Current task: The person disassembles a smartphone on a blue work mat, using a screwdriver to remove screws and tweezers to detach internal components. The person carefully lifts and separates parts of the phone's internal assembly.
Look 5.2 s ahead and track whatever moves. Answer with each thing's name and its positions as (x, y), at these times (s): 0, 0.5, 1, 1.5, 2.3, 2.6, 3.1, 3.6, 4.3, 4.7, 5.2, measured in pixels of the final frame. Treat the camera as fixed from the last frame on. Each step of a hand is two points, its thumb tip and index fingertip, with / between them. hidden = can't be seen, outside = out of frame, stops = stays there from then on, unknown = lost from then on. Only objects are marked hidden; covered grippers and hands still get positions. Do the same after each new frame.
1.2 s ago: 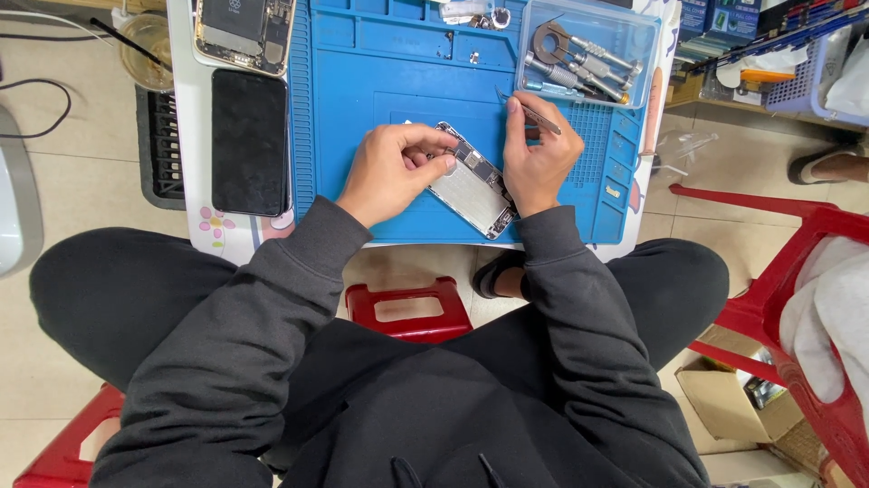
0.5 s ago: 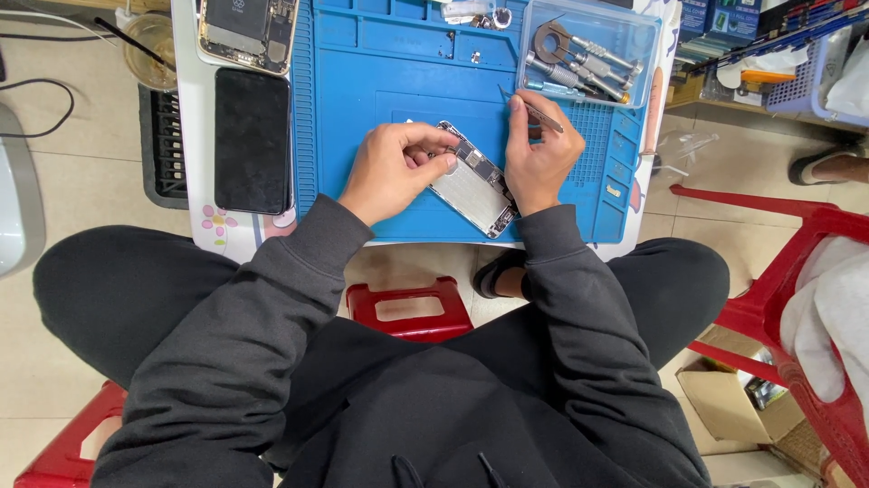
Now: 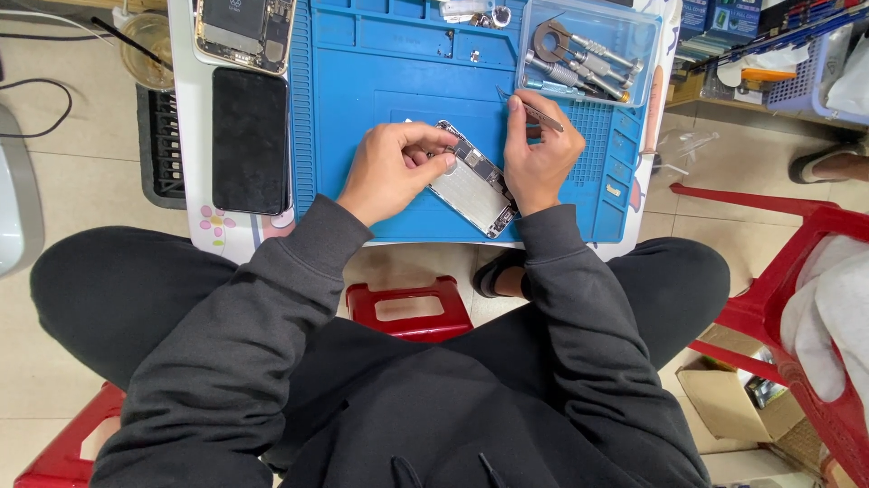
curved metal tweezers: (535, 113) (526, 102) (528, 104) (527, 103) (491, 136) (493, 136) (514, 129) (512, 131) (528, 130) (528, 134) (513, 151)
small black phone camera module: hidden hidden hidden hidden (450, 137) (452, 135) (477, 125) (475, 126) (488, 123) (489, 125) (470, 148)
tiny silver metal bracket: (407, 121) (407, 121) (407, 121) (407, 121) (407, 121) (407, 121) (407, 121) (409, 128) hidden hidden (454, 142)
left hand: (448, 161)/(455, 141) (452, 159)/(458, 144) (452, 158)/(459, 145) (452, 159)/(459, 145) (439, 151)/(447, 126) (440, 150)/(449, 121) (399, 131)/(398, 110) (404, 130)/(402, 126) (429, 140)/(427, 146) (439, 143)/(436, 137) (452, 155)/(452, 134)
right hand: (520, 97)/(517, 93) (510, 91)/(509, 85) (512, 92)/(510, 87) (511, 91)/(510, 84) (457, 139)/(467, 132) (457, 141)/(473, 134) (486, 128)/(492, 127) (486, 128)/(492, 125) (496, 124)/(511, 121) (498, 127)/(512, 128) (484, 146)/(488, 154)

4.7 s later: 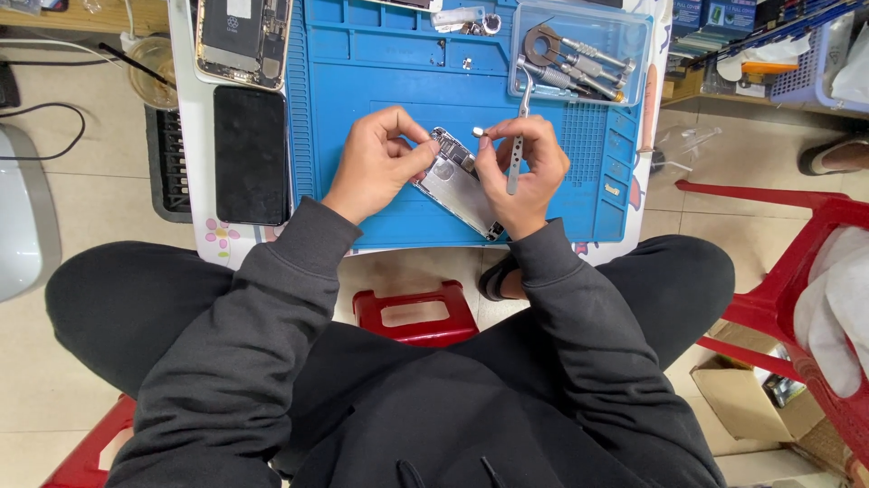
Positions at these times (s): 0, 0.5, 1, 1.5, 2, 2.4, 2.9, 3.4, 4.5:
curved metal tweezers: (519, 138) (504, 155) (481, 168) (474, 164) (475, 162) (473, 162) (467, 159) (498, 142) (496, 148)
small black phone camera module: (479, 131) (462, 155) (451, 155) (449, 155) (450, 152) stops
left hand: (433, 151)/(429, 144) (445, 161)/(445, 142) (447, 158)/(440, 140) (450, 165)/(444, 145) (450, 162)/(446, 140) (448, 154)/(451, 137) stops
right hand: (489, 133)/(502, 133) (476, 151)/(480, 159) (460, 162)/(455, 176) (460, 160)/(451, 171) (460, 162)/(449, 168) (452, 164)/(449, 167) (452, 162)/(447, 167) (473, 147)/(475, 144) (462, 150)/(485, 152)

